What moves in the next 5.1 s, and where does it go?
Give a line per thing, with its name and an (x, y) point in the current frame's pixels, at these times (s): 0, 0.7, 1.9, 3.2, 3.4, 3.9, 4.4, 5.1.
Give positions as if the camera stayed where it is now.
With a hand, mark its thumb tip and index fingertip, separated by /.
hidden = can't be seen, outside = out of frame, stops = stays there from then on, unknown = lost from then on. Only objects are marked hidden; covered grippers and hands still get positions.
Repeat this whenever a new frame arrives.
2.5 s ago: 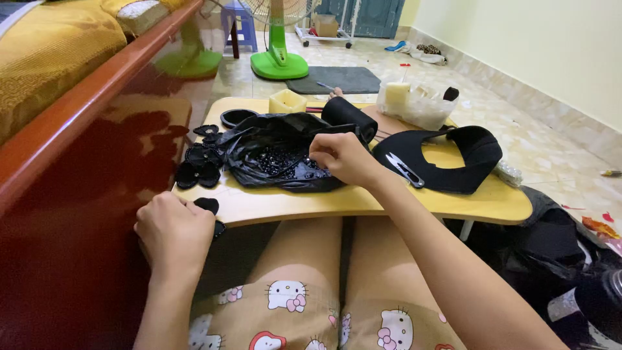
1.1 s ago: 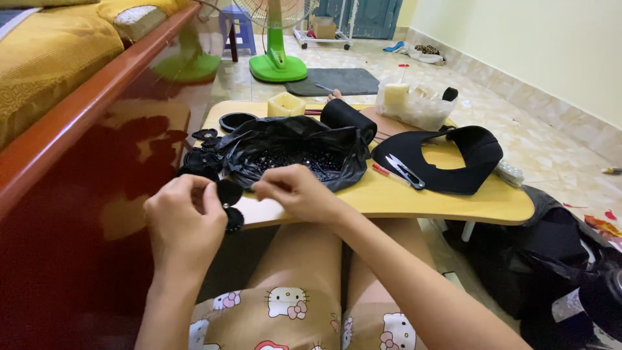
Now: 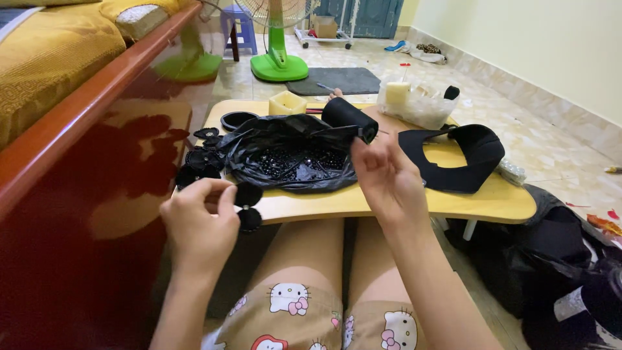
black beaded fabric bow: (247, 207) (313, 212) (315, 213) (308, 226) (308, 233) (281, 226) (302, 242) (308, 232)
threaded sewing needle: (382, 133) (309, 191) (311, 193) hidden hidden hidden hidden hidden
left hand: (230, 192)/(234, 188) (299, 194)/(303, 188) (301, 193)/(306, 190) (304, 211)/(305, 208) (302, 219)/(303, 213) (287, 200)/(293, 200) (314, 229)/(319, 228) (322, 216)/(324, 217)
right hand: (390, 131)/(385, 141) (321, 202)/(311, 198) (326, 205)/(312, 198) (454, 159)/(452, 165) (469, 166)/(463, 174) (452, 167)/(441, 174) (472, 169)/(461, 177) (381, 190)/(375, 189)

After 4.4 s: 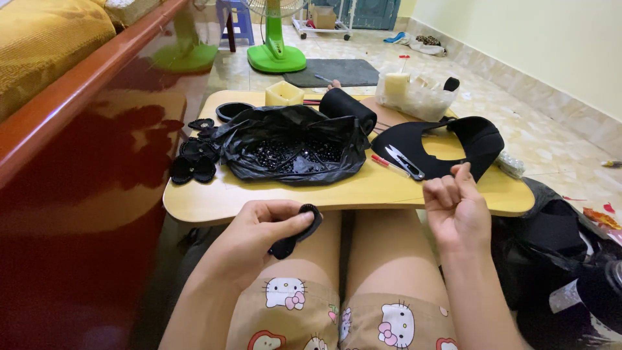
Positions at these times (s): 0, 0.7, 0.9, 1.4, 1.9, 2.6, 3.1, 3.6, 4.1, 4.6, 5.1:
black beaded fabric bow: (297, 233) (303, 224) (306, 224) (307, 222) (308, 223) (306, 223) (302, 224) (241, 206) (240, 208) (209, 193) (199, 208)
threaded sewing needle: hidden hidden (338, 205) (337, 204) (336, 205) (329, 205) (373, 186) (414, 168) (410, 171) hidden hidden
left hand: (309, 220)/(315, 220) (317, 208)/(320, 209) (321, 210)/(325, 209) (322, 209)/(325, 207) (323, 209)/(325, 207) (319, 208)/(325, 210) (312, 215)/(315, 220) (247, 204)/(247, 199) (248, 196)/(249, 186) (210, 183)/(205, 182) (218, 163)/(211, 152)
right hand: (471, 162)/(459, 169) (378, 182)/(372, 181) (340, 197)/(336, 198) (338, 198)/(335, 200) (338, 199)/(335, 202) (332, 208)/(325, 204) (318, 214)/(317, 204) (435, 164)/(428, 164) (430, 166)/(421, 166) (356, 171)/(353, 172) (309, 157)/(306, 157)

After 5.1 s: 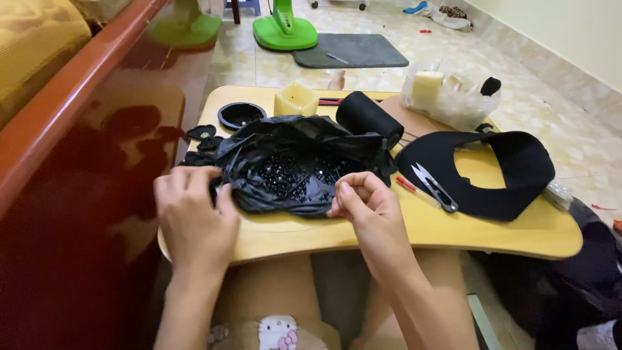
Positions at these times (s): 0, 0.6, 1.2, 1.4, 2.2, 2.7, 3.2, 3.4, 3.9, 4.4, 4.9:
black beaded fabric bow: (207, 247) (193, 274) stops
threaded sewing needle: hidden (296, 190) (304, 206) (307, 208) (320, 190) (348, 184) (353, 190) (350, 191) (333, 204) stops
left hand: (228, 192)/(220, 178) (265, 184)/(268, 184) (268, 195)/(271, 194) (269, 197)/(274, 195) (290, 197)/(288, 191) (266, 209)/(278, 194) (317, 216)/(313, 218) (316, 213)/(315, 215) (316, 201)/(314, 195) (313, 200)/(314, 196) (324, 205)/(324, 200)
right hand: (342, 185)/(338, 184) (308, 200)/(302, 194) (317, 214)/(310, 210) (318, 217)/(312, 212) (325, 198)/(323, 194) (351, 194)/(351, 189) (359, 202)/(357, 201) (356, 205)/(353, 202) (339, 214)/(336, 212) stops

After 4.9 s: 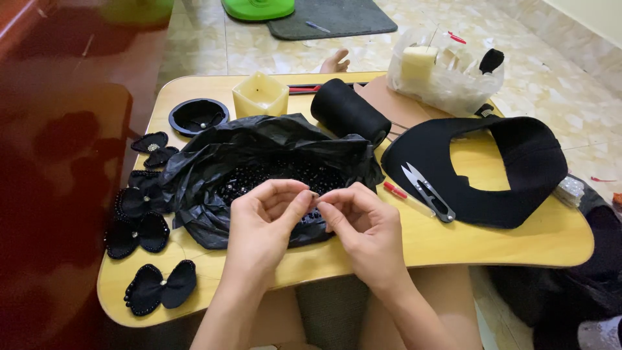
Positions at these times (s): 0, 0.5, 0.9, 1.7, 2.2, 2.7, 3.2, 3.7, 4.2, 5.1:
threaded sewing needle: (315, 196) (333, 179) (311, 191) (308, 199) (314, 193) (314, 191) (314, 192) (311, 193) (311, 194) (317, 189)
left hand: (306, 199)/(307, 192) (312, 212)/(312, 213) (288, 188)/(288, 178) (296, 195)/(301, 191) (226, 186)/(229, 182) (277, 200)/(276, 197) (285, 189)/(279, 190) (297, 190)/(296, 180) (297, 189)/(295, 176) (278, 200)/(277, 196)
right hand: (322, 209)/(319, 207) (338, 197)/(333, 190) (323, 210)/(316, 202) (317, 215)/(310, 207) (321, 204)/(315, 191) (318, 205)/(313, 194) (320, 204)/(314, 193) (318, 214)/(312, 201) (319, 215)/(311, 202) (327, 204)/(318, 184)

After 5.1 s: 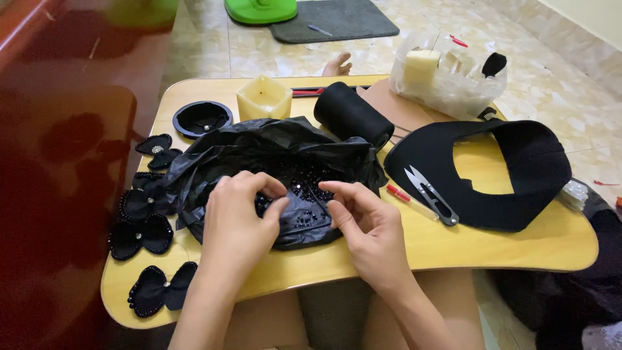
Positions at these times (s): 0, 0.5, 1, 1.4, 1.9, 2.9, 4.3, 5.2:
black beaded fabric bow: (164, 288) (164, 288) (164, 288) (164, 288) (164, 288) (164, 288) (164, 288) (303, 279)
threaded sewing needle: (320, 192) (321, 190) (321, 190) (327, 184) (322, 186) (324, 191) (346, 190) hidden
left hand: (280, 203)/(280, 199) (272, 208)/(270, 212) (284, 189)/(280, 190) (307, 181)/(309, 172) (307, 175)/(311, 167) (313, 171)/(325, 175) (343, 201)/(342, 191) (265, 286)/(268, 288)
right hand: (330, 208)/(320, 187) (328, 208)/(319, 192) (328, 209)/(319, 194) (331, 202)/(327, 185) (329, 205)/(325, 188) (331, 208)/(328, 190) (349, 198)/(351, 198) (520, 236)/(483, 246)

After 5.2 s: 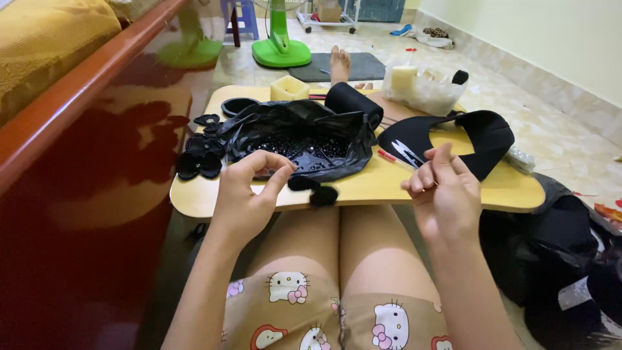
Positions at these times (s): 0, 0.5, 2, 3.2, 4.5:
black beaded fabric bow: (313, 190) (297, 251) hidden (328, 204) (347, 206)
left hand: (290, 172)/(292, 174) (342, 213)/(342, 220) (336, 210)/(331, 216) (326, 194)/(332, 177) (333, 164)/(345, 172)
right hand: (451, 143)/(432, 156) (378, 226)/(372, 232) (344, 185)/(327, 201) (354, 185)/(342, 174) (358, 182)/(355, 175)

